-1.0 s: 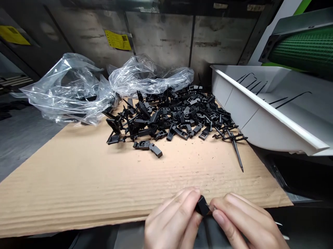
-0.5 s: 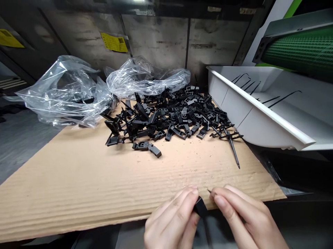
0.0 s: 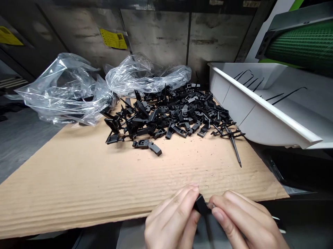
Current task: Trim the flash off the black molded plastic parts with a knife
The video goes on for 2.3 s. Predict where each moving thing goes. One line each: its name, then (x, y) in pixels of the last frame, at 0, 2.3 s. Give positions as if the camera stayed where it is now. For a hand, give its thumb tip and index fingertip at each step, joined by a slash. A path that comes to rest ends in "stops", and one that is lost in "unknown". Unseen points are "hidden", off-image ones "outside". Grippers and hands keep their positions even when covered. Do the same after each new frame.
black molded plastic clip: (201, 205) (192, 190)
left hand: (190, 210)/(200, 196) (192, 195)/(201, 182)

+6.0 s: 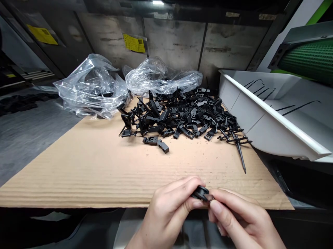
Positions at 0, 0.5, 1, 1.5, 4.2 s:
small trimming knife: (225, 194) (235, 196) (234, 206) (244, 195) hidden
black molded plastic clip: (163, 146) (163, 146) (163, 146) (163, 146) (207, 191)
left hand: (201, 197)/(212, 196) (204, 201)/(210, 194) (200, 204)/(210, 188) (201, 202)/(208, 181) (213, 198)/(214, 188)

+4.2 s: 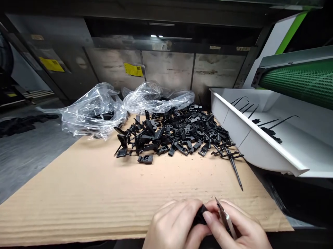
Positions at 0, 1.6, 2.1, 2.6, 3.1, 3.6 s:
small trimming knife: hidden hidden (227, 217) (218, 225) (210, 221) hidden
black molded plastic clip: (200, 215) (196, 225) stops
left hand: (209, 223)/(209, 212) (195, 233)/(199, 212) (196, 242)/(201, 220) (200, 238)/(204, 219) (200, 235)/(206, 217) (201, 238)/(206, 219)

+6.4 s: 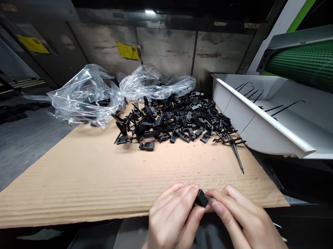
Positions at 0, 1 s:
small trimming knife: (211, 201) (218, 190)
black molded plastic clip: (201, 199) (203, 206)
left hand: (197, 206)/(200, 193) (203, 213)/(204, 197)
right hand: (219, 205)/(206, 198) (224, 197)/(215, 197)

